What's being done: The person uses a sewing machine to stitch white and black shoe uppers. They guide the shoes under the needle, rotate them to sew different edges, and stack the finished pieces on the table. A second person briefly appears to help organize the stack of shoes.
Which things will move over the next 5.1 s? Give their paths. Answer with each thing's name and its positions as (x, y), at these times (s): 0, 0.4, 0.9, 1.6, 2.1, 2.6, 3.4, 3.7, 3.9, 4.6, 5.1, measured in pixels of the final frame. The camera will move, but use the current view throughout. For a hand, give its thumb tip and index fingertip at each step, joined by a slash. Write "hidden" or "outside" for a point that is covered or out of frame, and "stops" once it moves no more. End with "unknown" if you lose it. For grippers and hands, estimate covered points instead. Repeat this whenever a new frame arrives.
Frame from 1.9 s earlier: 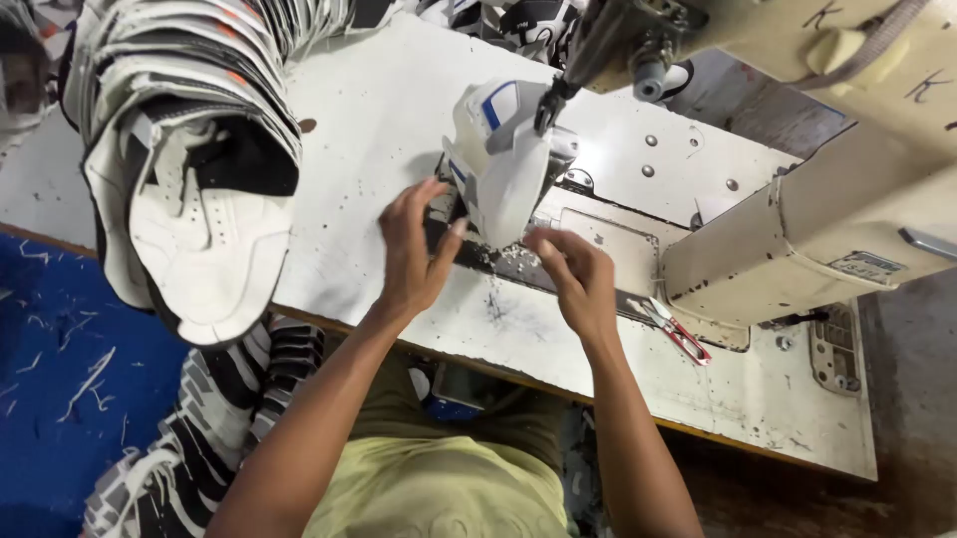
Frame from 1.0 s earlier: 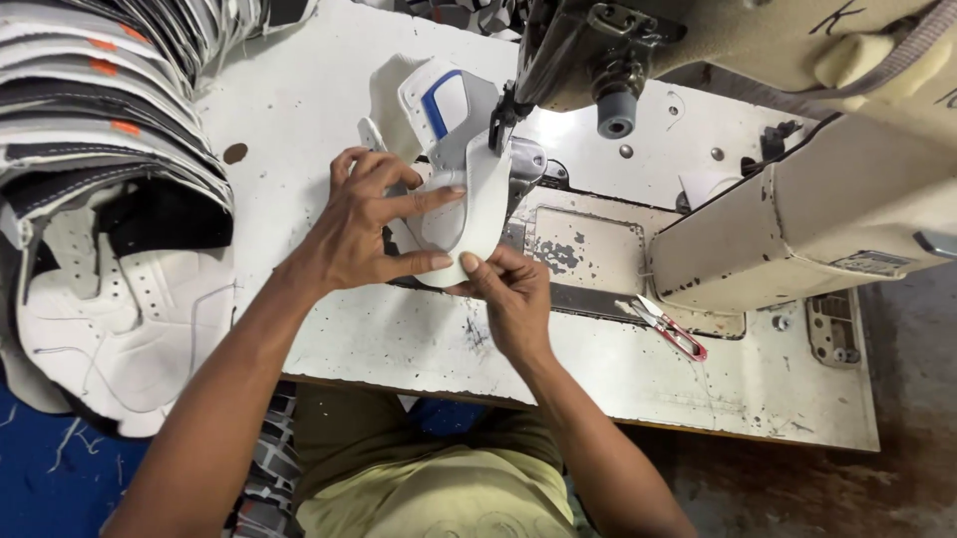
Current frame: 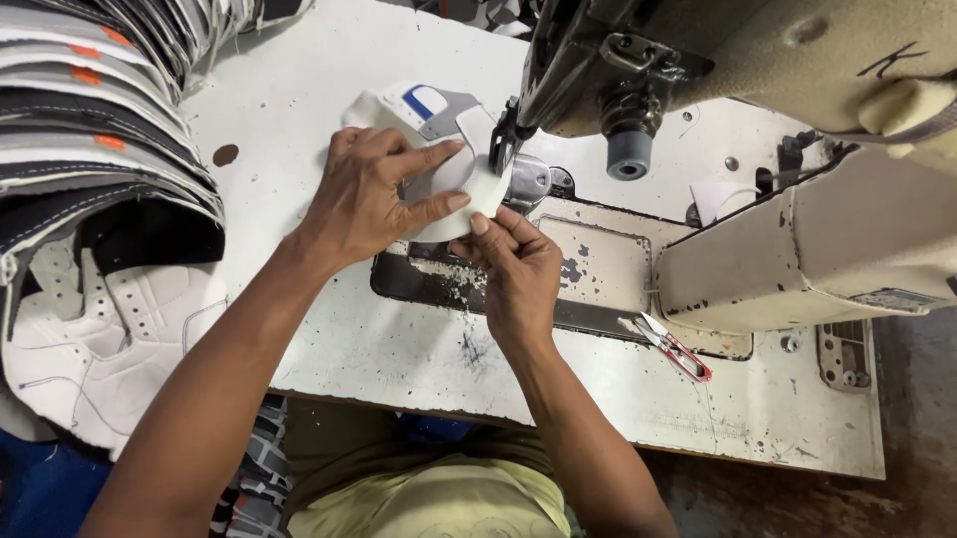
white shoe upper with blue and orange trim: (441, 161) (436, 192) (467, 230) (462, 227) (458, 203) (467, 192) (455, 184) (467, 163) (473, 124) (531, 83) (576, 274)
black and white shoe upper: (112, 314) (112, 314) (112, 314) (112, 314) (112, 314) (112, 314) (151, 319) (232, 282) (426, 267) (474, 187) (463, 181)
left hand: (460, 213)/(452, 152) (461, 200)/(437, 144) (486, 214)/(465, 154) (449, 223)/(443, 163) (444, 241)/(393, 155) (489, 150)/(412, 77) (152, 430)/(106, 428) (241, 363)/(219, 343) (459, 305)/(419, 227) (500, 218)/(488, 171) (475, 159)/(476, 125)
right hand: (481, 220)/(477, 200) (489, 207)/(482, 200) (502, 262)/(487, 243) (473, 286)/(465, 287) (507, 207)/(496, 218) (454, 271)/(444, 273) (485, 219)/(482, 239) (491, 199)/(484, 210) (502, 206)/(493, 217) (547, 219)/(536, 231) (587, 289)/(589, 268)

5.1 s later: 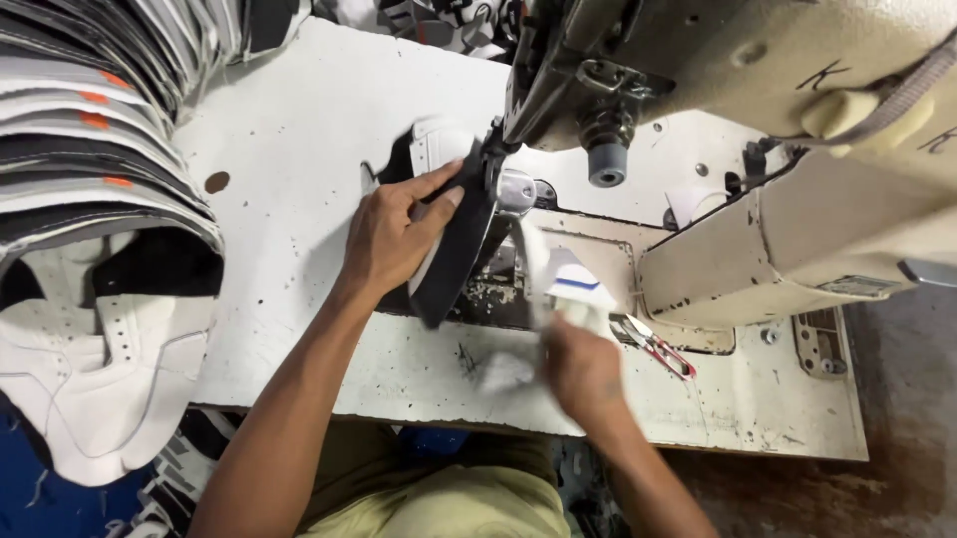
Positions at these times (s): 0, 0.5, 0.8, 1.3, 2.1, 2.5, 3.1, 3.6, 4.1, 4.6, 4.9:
black and white shoe upper: (449, 217) (442, 195) (441, 200) (417, 268) (454, 239) (446, 264) (438, 240) (445, 230) (440, 237) (448, 202) (459, 119)
black and white shoe upper: (108, 347) (108, 347) (108, 347) (108, 347) (108, 347) (108, 347) (108, 347) (108, 347) (130, 354) (340, 314) (452, 265)
left hand: (459, 195)/(458, 164) (454, 241)/(456, 179) (457, 214)/(456, 166) (434, 273)/(423, 216) (430, 332)/(398, 228) (436, 242)/(435, 190) (424, 262)/(377, 197) (398, 225)/(344, 169) (129, 465)/(90, 470) (352, 357)/(317, 291) (505, 290)/(465, 219)
right hand: (572, 313)/(573, 291) (465, 267)/(460, 273) (475, 242)/(464, 237) (478, 250)/(469, 249) (479, 278)/(485, 259) (472, 310)/(473, 309) (488, 241)/(474, 253) (464, 279)/(465, 291) (468, 271)/(470, 293) (469, 260)/(472, 286) (544, 249)/(524, 256)

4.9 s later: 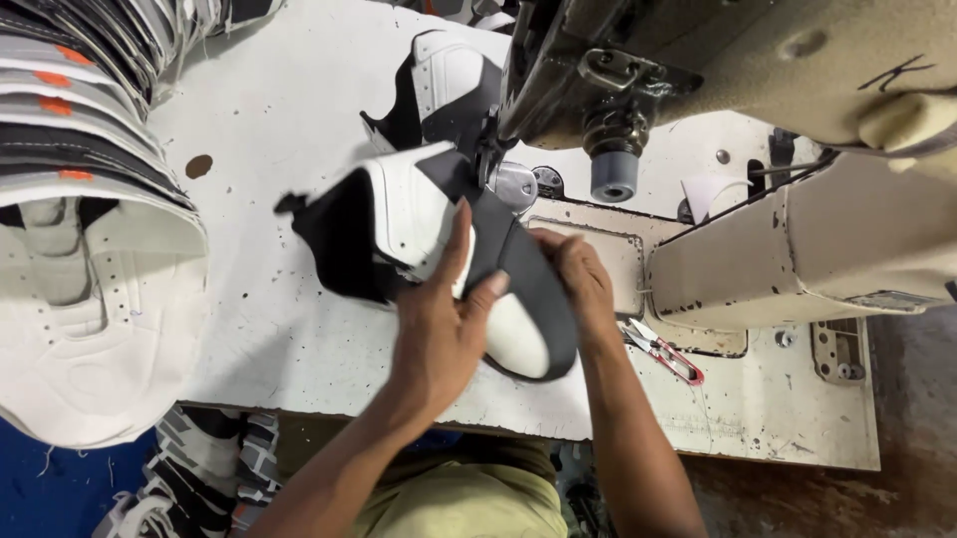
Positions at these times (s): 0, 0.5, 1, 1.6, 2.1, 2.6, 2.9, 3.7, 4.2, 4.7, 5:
black and white shoe upper: (446, 90) (556, 187) hidden hidden hidden hidden hidden hidden hidden hidden hidden
black and white shoe upper: (441, 254) (446, 208) (456, 194) (431, 174) (430, 255) (436, 229) (446, 250) (440, 191) (436, 250) (452, 202) (446, 108)
white shoe upper with blue and orange trim: (97, 314) (97, 314) (97, 314) (97, 314) (97, 314) (97, 314) (97, 314) (97, 314) (115, 336) (157, 314) (459, 282)
left hand: (499, 282)/(455, 204) (465, 241)/(456, 191) (469, 204)/(465, 160) (451, 147)/(442, 127) (446, 268)/(437, 201) (431, 310)/(357, 188) (431, 262)/(404, 179) (448, 202)/(378, 131) (130, 424)/(21, 439) (146, 354)/(117, 327) (519, 323)/(455, 236)
right hand: (545, 234)/(523, 242) (555, 187)/(557, 182) (616, 217)/(626, 217) (469, 235)/(465, 224) (485, 246)/(474, 242) (462, 277)/(460, 257) (463, 305)/(464, 318) (436, 310)/(453, 315) (467, 263)/(471, 286) (471, 258)/(472, 284) (486, 279)/(503, 261)

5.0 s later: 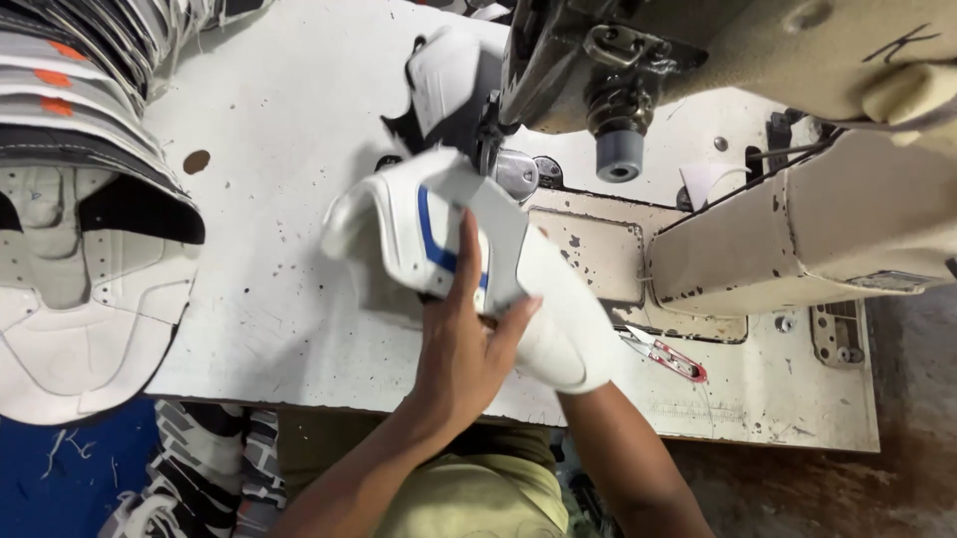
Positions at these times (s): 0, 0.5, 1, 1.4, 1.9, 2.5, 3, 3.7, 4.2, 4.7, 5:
black and white shoe upper: (449, 93) (525, 195) (575, 263) hidden hidden hidden hidden hidden hidden hidden hidden
white shoe upper with blue and orange trim: (467, 266) (474, 207) (467, 189) (460, 161) (431, 154) (448, 210) (449, 243) (450, 204) (435, 225) (443, 206) (444, 176)
black and white shoe upper: (93, 287) (93, 287) (93, 287) (93, 287) (93, 287) (93, 287) (93, 287) (93, 287) (93, 287) (105, 279) (140, 284)
left hand: (523, 310)/(458, 224) (482, 251)/(470, 197) (460, 209)/(463, 162) (463, 161)/(465, 124) (449, 150)/(434, 127) (470, 201)/(447, 138) (429, 255)/(416, 187) (432, 241)/(377, 156) (398, 187)/(343, 111) (83, 378)/(36, 377) (120, 344)/(97, 312)
right hand: (488, 267)/(504, 249) (528, 225)/(522, 237) (597, 176)/(604, 183) (459, 263)/(449, 259) (476, 207)/(466, 211) (479, 307)/(458, 287) (495, 219)/(480, 219) (489, 213)/(483, 234) (445, 274)/(437, 269) (464, 265)/(459, 269) (464, 244)/(458, 259)

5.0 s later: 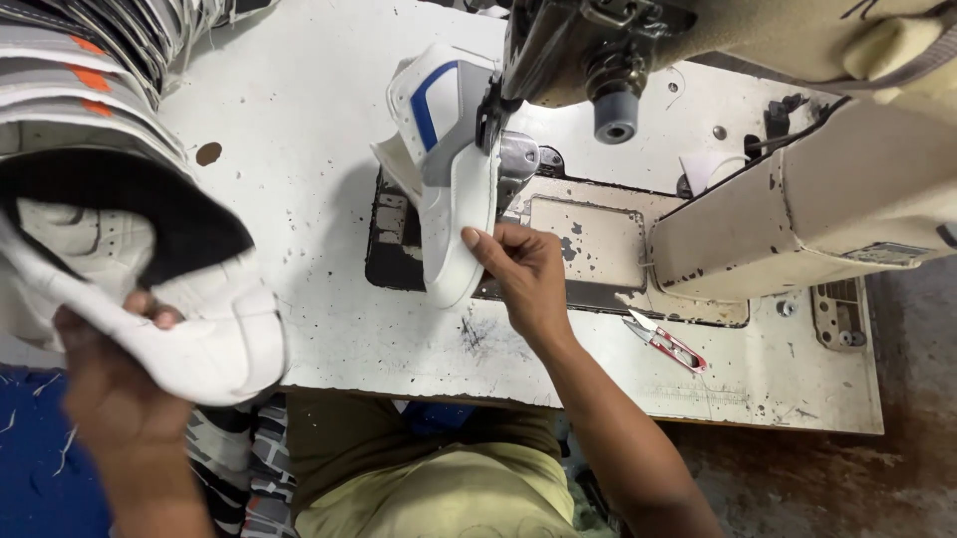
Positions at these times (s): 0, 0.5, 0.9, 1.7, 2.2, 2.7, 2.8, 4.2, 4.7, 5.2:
white shoe upper with blue and orange trim: (449, 167) (480, 92) (480, 92) hidden hidden hidden hidden hidden hidden hidden
black and white shoe upper: (149, 276) (481, 267) (473, 201) (473, 181) (459, 156) (446, 236) (457, 241) (458, 207) (469, 178) (468, 235)
white shoe upper with blue and orange trim: hidden (159, 246) (159, 246) (159, 246) (159, 246) (159, 246) (159, 246) (159, 246) (159, 246) (135, 246)
left hand: (129, 336)/(106, 305) (512, 284)/(464, 200) (485, 257)/(477, 195) (472, 196)/(473, 156) (467, 125)/(464, 106) (455, 253)/(433, 187) (463, 263)/(443, 193) (431, 253)/(381, 156) (468, 178)/(391, 119) (106, 362)/(54, 360)
right hand: (468, 236)/(463, 251) (568, 215)/(529, 237) (559, 204)/(550, 220) (494, 267)/(480, 266) (491, 216)/(483, 207) (503, 218)/(495, 214) (506, 218)/(497, 215) (499, 235)/(494, 248) (439, 300)/(438, 297) (498, 240)/(489, 255)

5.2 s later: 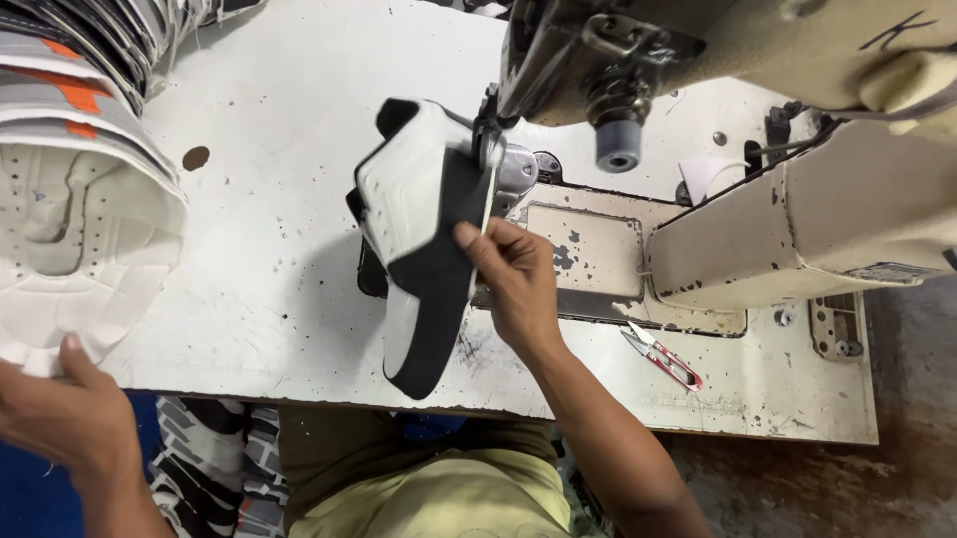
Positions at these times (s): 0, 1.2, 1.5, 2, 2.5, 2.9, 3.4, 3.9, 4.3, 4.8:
black and white shoe upper: (426, 232) (457, 96) (457, 96) (523, 132) hidden hidden hidden hidden hidden hidden
white shoe upper with blue and orange trim: (87, 251) (430, 249) (424, 227) (409, 183) (405, 177) (409, 159) (416, 191) (424, 202) (426, 232) (418, 191)
left hand: (74, 369)/(17, 370) (462, 265)/(439, 182) (469, 260)/(448, 200) (431, 201)/(426, 148) (404, 235)/(417, 165) (429, 192)/(426, 132) (430, 208)/(402, 155) (440, 207)/(408, 142) (414, 270)/(383, 180) (396, 238)/(340, 142)
right hand: (461, 235)/(454, 250) (506, 234)/(491, 248) (495, 225)/(481, 241) (546, 144)/(549, 123) (476, 260)/(464, 233) (442, 225)/(433, 215) (458, 221)/(452, 207) (450, 300)/(439, 274) (474, 226)/(462, 218) (444, 229)/(440, 242)

